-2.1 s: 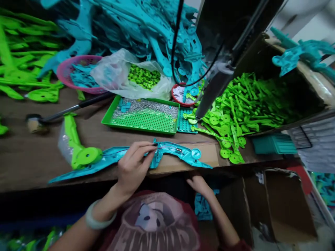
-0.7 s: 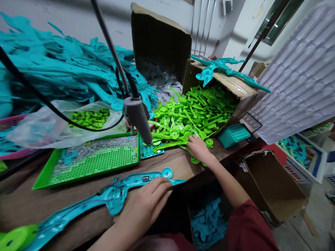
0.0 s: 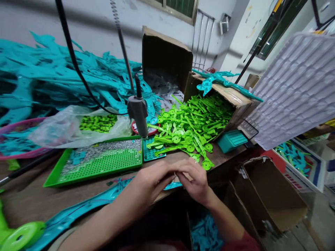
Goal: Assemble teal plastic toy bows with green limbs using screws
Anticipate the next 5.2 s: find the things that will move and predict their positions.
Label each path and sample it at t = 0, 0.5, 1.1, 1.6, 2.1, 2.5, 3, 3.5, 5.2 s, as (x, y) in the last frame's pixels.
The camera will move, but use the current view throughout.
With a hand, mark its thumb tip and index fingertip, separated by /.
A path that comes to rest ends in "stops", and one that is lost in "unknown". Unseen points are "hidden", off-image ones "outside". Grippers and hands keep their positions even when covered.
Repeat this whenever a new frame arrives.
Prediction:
teal plastic bow body: (107, 197) (120, 198) (99, 200) stops
green limb half with round hub: hidden hidden hidden hidden hidden (122, 214) (104, 237) (104, 236) (59, 228)
left hand: (174, 175)/(180, 172) (174, 148)/(175, 151) (175, 132)/(170, 129) unknown
right hand: (178, 173)/(175, 174) (178, 165)/(175, 165) (182, 155)/(182, 156) (182, 146)/(183, 146) (182, 158)/(183, 158) (133, 199)/(136, 201) (118, 219)/(112, 233) (111, 221)/(116, 224) unknown

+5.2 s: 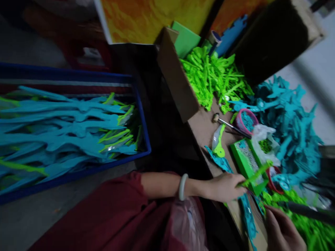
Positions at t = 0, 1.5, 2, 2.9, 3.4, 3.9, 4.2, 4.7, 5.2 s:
green limb half with round hub: (249, 181) (271, 189) (269, 210) (256, 213) (244, 218) (242, 219) (242, 222) (242, 226) (243, 229)
left hand: (245, 190)/(242, 187) (283, 201)/(268, 191) (274, 220)/(270, 215) (266, 219)/(256, 222) (247, 220)/(238, 228) (246, 223)/(239, 230) (248, 227)/(241, 234) (242, 231)/(236, 238) (244, 234)/(238, 242)

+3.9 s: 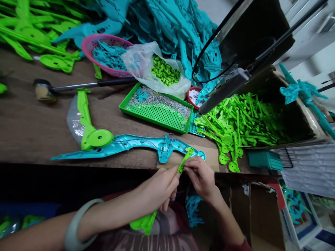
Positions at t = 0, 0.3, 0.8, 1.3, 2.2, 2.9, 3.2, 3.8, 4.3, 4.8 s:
teal plastic bow body: (148, 142) (148, 142) (148, 142) (148, 142) (152, 142) (151, 138) (151, 138) (147, 140) (145, 141) (138, 144)
green limb half with round hub: (172, 183) (172, 185) (175, 188) (176, 190) (268, 164) (220, 149) (220, 153) (202, 154) (203, 158) (200, 158)
left hand: (181, 177)/(179, 188) (182, 180)/(180, 191) (181, 187)/(178, 198) (182, 188)/(182, 198) (210, 168)/(212, 149) (203, 180)/(198, 154) (193, 170)/(196, 165) (185, 161)/(183, 163) (183, 159)/(181, 162) (174, 163)/(176, 164)
right hand: (187, 169)/(184, 168) (185, 170)/(182, 169) (188, 177)/(181, 176) (186, 179)/(180, 178) (246, 158)/(245, 158) (240, 143)/(237, 143) (236, 145)/(235, 147) (214, 146)/(217, 144) (201, 164)/(197, 161) (219, 154)/(219, 148)

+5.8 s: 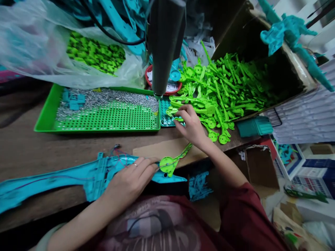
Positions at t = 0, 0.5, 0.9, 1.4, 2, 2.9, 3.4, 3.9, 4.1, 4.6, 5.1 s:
teal plastic bow body: (73, 174) (82, 174) (84, 172) (82, 172) (83, 172) (77, 176) (79, 175) (73, 178) stops
green limb half with round hub: (181, 155) (178, 158) (175, 161) (176, 163) (179, 162) stops
left hand: (152, 171)/(158, 170) (153, 177)/(160, 173) (161, 176)/(157, 181) (160, 175)/(160, 176) (165, 176)/(166, 180) (153, 167)/(153, 171) (158, 172)/(158, 178) unknown
right hand: (178, 124)/(175, 124) (186, 157)/(184, 158) (183, 158)/(183, 158) (181, 161)/(180, 162) (179, 164)/(177, 163) (174, 163)/(181, 163) (173, 161)/(179, 163) (173, 160)/(179, 164) (172, 164)/(171, 167) (172, 165)/(169, 169) (172, 165)/(169, 169)

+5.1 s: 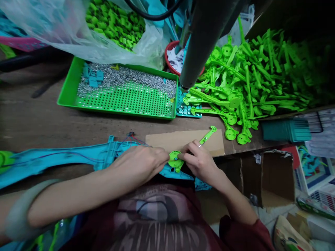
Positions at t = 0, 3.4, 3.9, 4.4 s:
teal plastic bow body: (85, 155) hidden outside (12, 168)
green limb half with round hub: (189, 151) (190, 137) stops

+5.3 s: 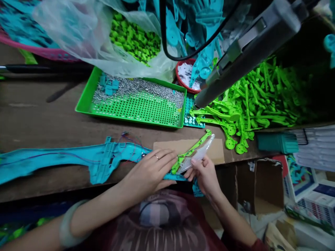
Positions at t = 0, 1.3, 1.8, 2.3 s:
teal plastic bow body: (81, 155) (123, 150) (107, 152) (84, 156)
green limb half with round hub: (188, 153) (183, 153) (191, 151) (201, 147)
clear plastic blade: (198, 154) (197, 160) (200, 156) (204, 152)
left hand: (177, 178)/(178, 159) (176, 182)/(191, 166) unknown
right hand: (191, 158)/(191, 156) (273, 102)/(273, 99) (263, 91)/(266, 92) (255, 202)/(251, 175)

